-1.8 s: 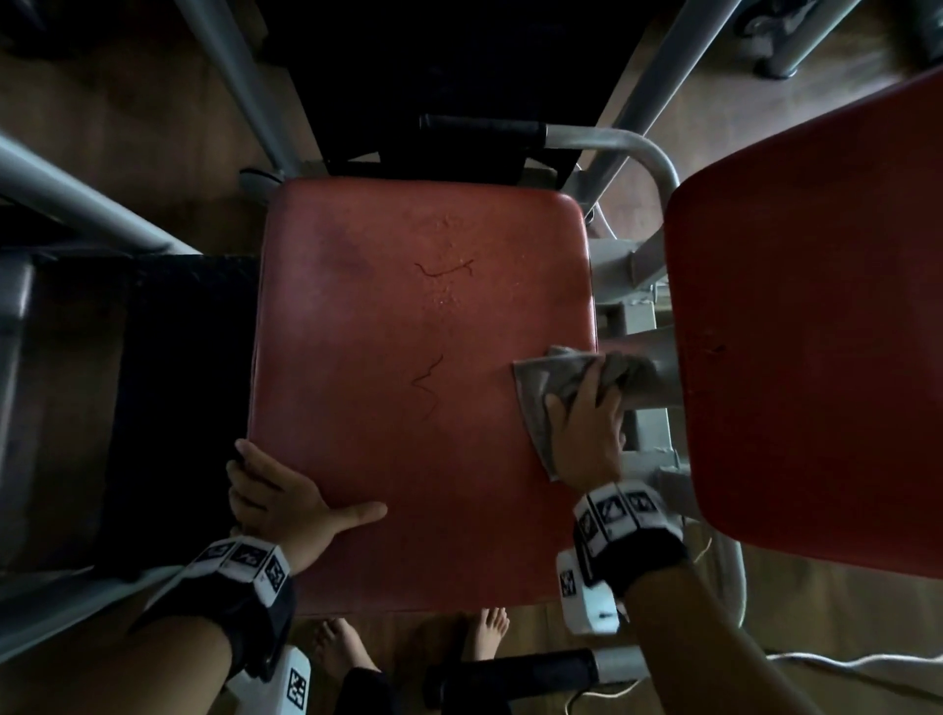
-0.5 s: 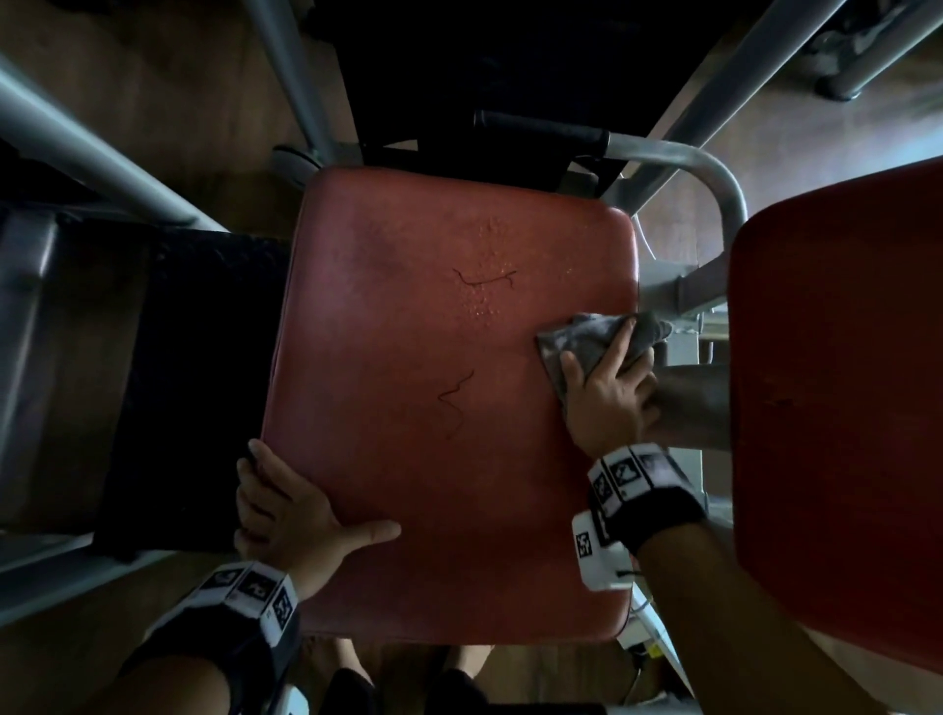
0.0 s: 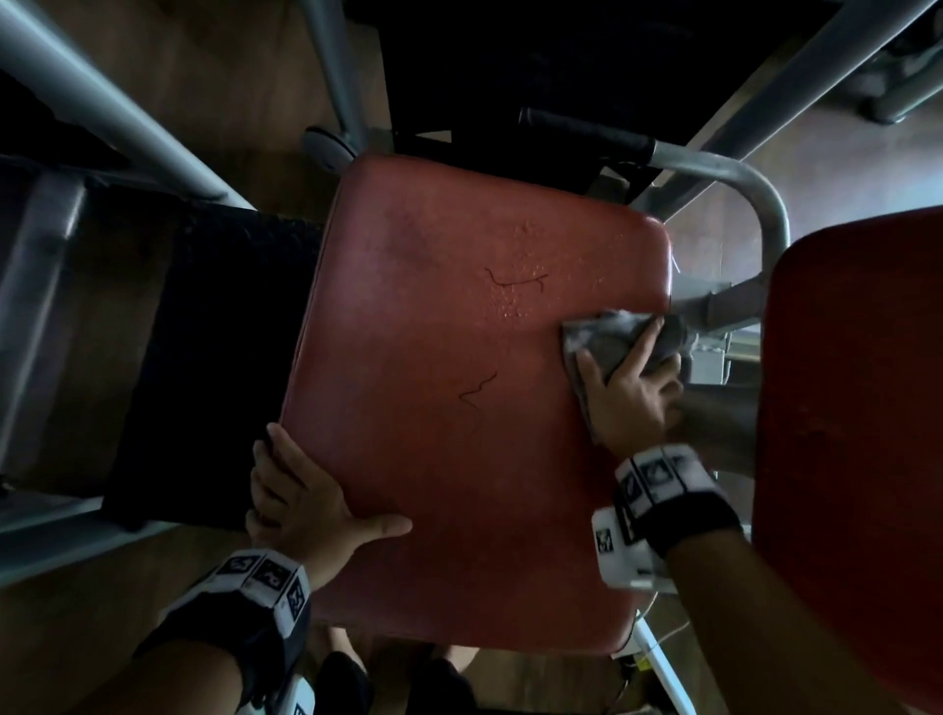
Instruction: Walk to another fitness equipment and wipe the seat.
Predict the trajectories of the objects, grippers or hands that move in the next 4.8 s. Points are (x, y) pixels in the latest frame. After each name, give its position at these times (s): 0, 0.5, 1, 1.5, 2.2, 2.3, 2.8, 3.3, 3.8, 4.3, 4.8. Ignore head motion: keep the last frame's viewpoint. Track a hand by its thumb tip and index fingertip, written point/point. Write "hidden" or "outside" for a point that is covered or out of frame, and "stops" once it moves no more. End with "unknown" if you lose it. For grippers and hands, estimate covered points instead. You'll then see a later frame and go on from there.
grey cleaning cloth: (619, 357) (629, 294) (637, 290) (636, 241) (573, 210) (587, 209) (506, 196) (547, 208) (408, 179) (449, 188) (355, 243)
left hand: (421, 522)/(266, 420) (423, 520)/(270, 419) (424, 520)/(267, 420) (422, 517)/(260, 421) (419, 508)/(258, 424) (419, 506)/(257, 425) (417, 508)/(256, 429) (416, 505)/(254, 429) (416, 506)/(251, 433) (416, 505)/(251, 434) (418, 508)/(257, 430)
right hand: (586, 345)/(656, 324) (602, 283)/(674, 258) (613, 284)/(680, 264) (603, 210)/(635, 215) (560, 205)/(543, 176) (571, 206)/(554, 181) (490, 190)/(463, 153) (522, 187)/(511, 180) (394, 172)/(370, 139) (420, 169)/(415, 159) (331, 279)/(315, 249)

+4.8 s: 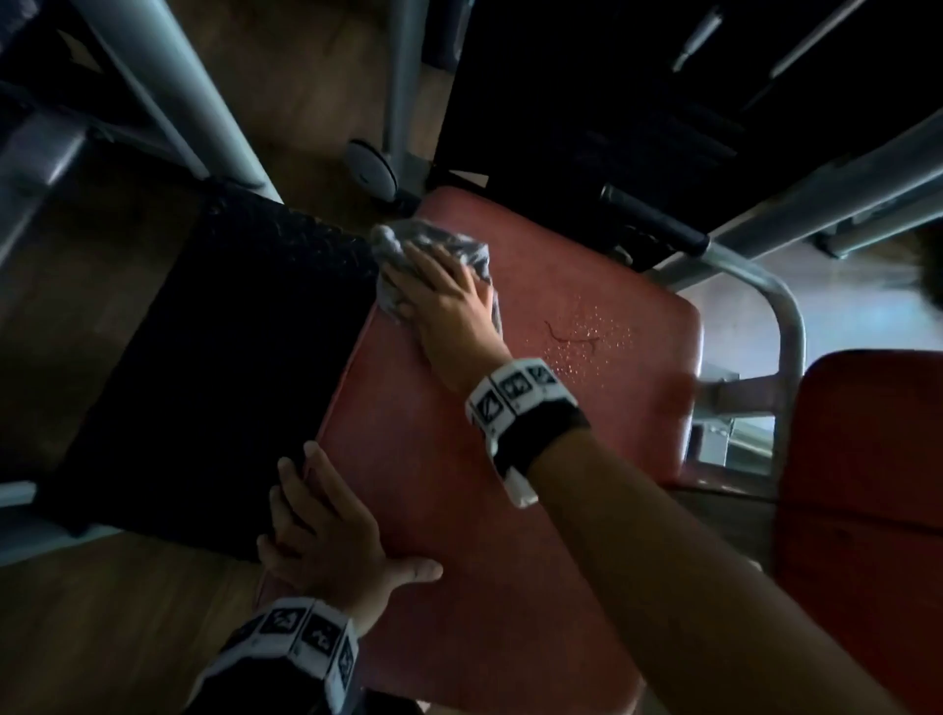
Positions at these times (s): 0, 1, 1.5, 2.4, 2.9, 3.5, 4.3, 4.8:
grey cleaning cloth: (435, 273) (517, 520) (522, 518) (515, 473) (517, 480) (562, 458) (480, 410) (595, 424)
right hand: (407, 303)/(389, 269) (507, 562)/(503, 517) (508, 544)/(503, 494) (507, 472)/(510, 419) (502, 488)/(506, 432) (555, 458)/(556, 412) (451, 442)/(460, 368) (587, 416)/(599, 363)

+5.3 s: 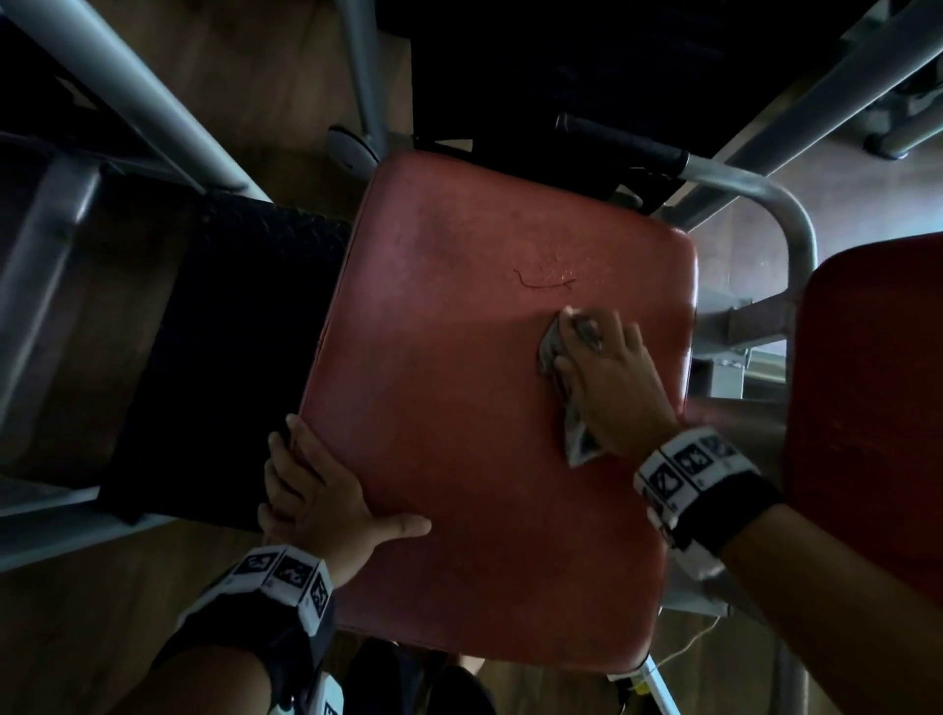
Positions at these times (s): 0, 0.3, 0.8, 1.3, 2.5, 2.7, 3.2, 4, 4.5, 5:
grey cleaning cloth: (570, 376) (563, 366) (561, 343) (515, 338) (413, 225) (380, 254) (639, 271) (397, 277) stops
left hand: (441, 522)/(288, 413) (440, 519)/(283, 414) (440, 517)/(282, 414) (440, 515)/(280, 415) (438, 509)/(279, 421) (437, 509)/(276, 421) (441, 515)/(268, 419) (438, 519)/(277, 417) (439, 520)/(283, 421) (414, 454)/(297, 405)
right hand: (564, 357)/(567, 313) (558, 354)/(557, 313) (558, 320)/(565, 274) (511, 330)/(508, 282) (360, 247)/(377, 194) (343, 287)/(335, 242) (602, 244)/(648, 214) (633, 421)/(689, 405) (630, 387)/(681, 406) (616, 389)/(692, 401)

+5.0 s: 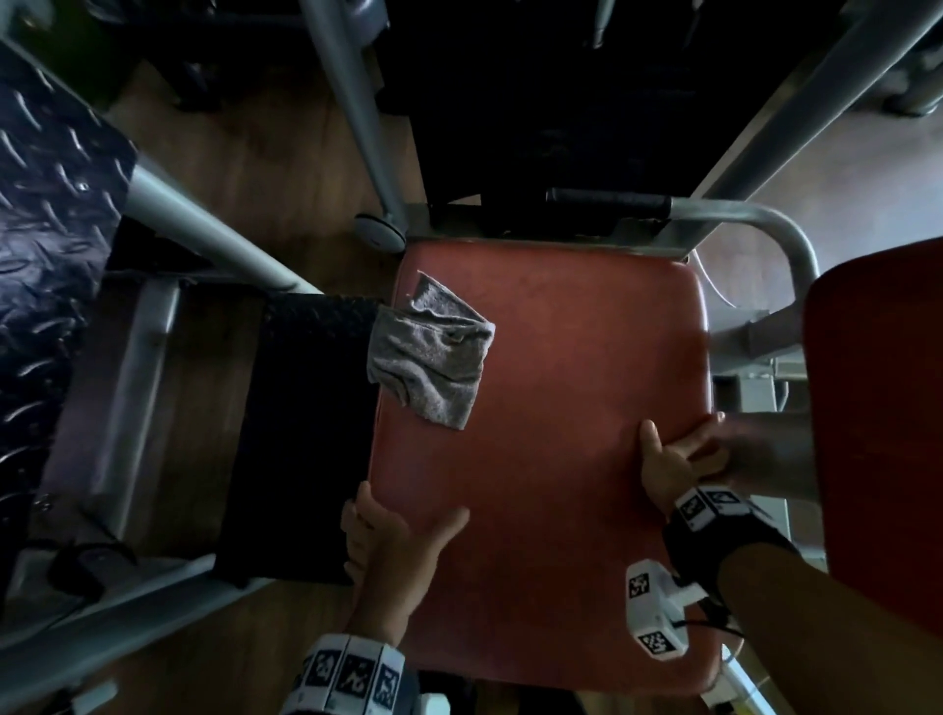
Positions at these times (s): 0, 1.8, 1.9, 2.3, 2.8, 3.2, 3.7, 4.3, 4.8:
grey cleaning cloth: (432, 354) (410, 318) (410, 329) (416, 306) (413, 350) (395, 422) (393, 445) (392, 474) (384, 550)
left hand: (467, 507)/(365, 476) (421, 316)/(396, 269) (419, 327)/(394, 280) (418, 288)/(398, 252) (415, 335)/(386, 298) (409, 429)/(379, 380) unknown

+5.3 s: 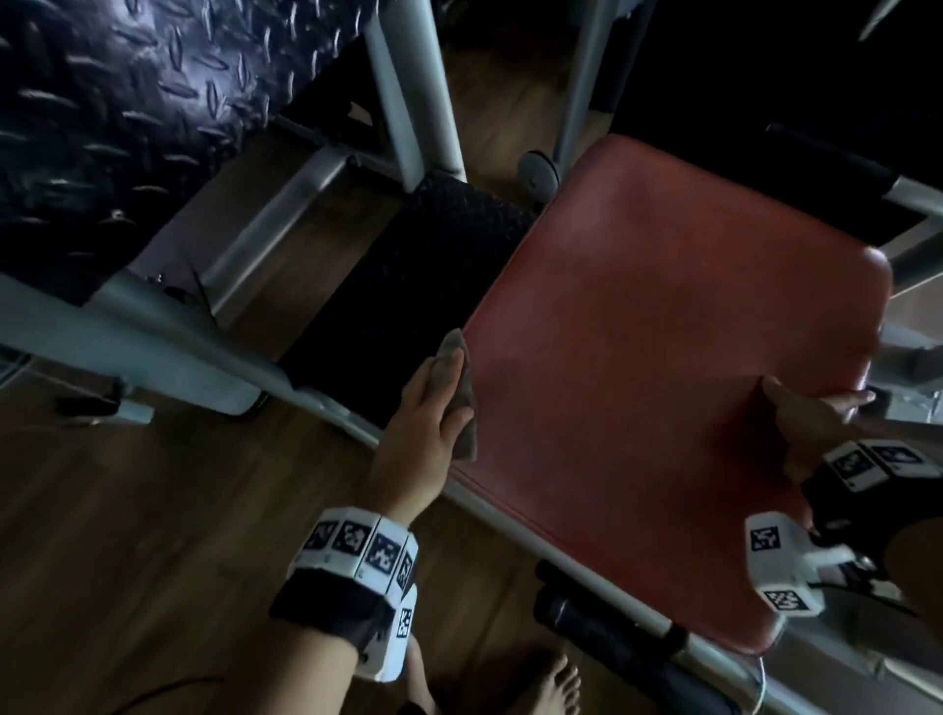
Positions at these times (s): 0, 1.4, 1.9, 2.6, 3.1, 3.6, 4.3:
grey cleaning cloth: (457, 392) hidden hidden (492, 483) (493, 481) (477, 450) (568, 411)

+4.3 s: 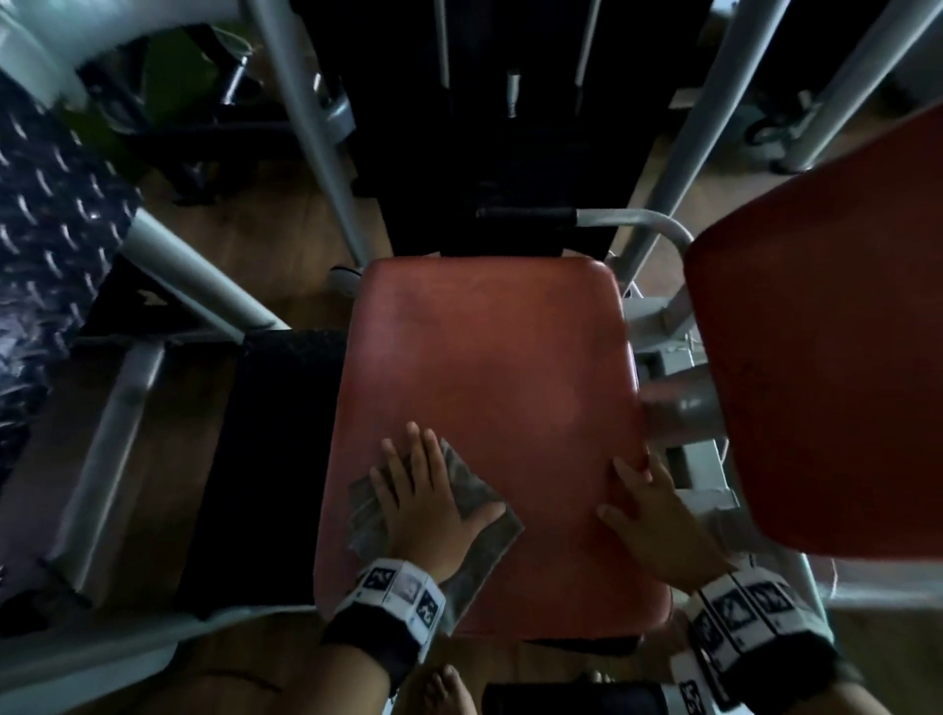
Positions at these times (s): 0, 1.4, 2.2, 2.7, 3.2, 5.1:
grey cleaning cloth: (435, 523) (498, 448) (584, 420) (590, 457) (582, 408) (654, 534)
left hand: (504, 496)/(421, 433) (391, 538)/(337, 481) (390, 532)/(335, 476) (391, 532)/(338, 477) (390, 530)/(333, 478) (378, 525)/(341, 475)
right hand: (598, 507)/(617, 455) (499, 457)/(504, 397) (557, 438)/(573, 390) (597, 451)/(590, 407) (585, 410)/(595, 380) (655, 533)/(653, 534)

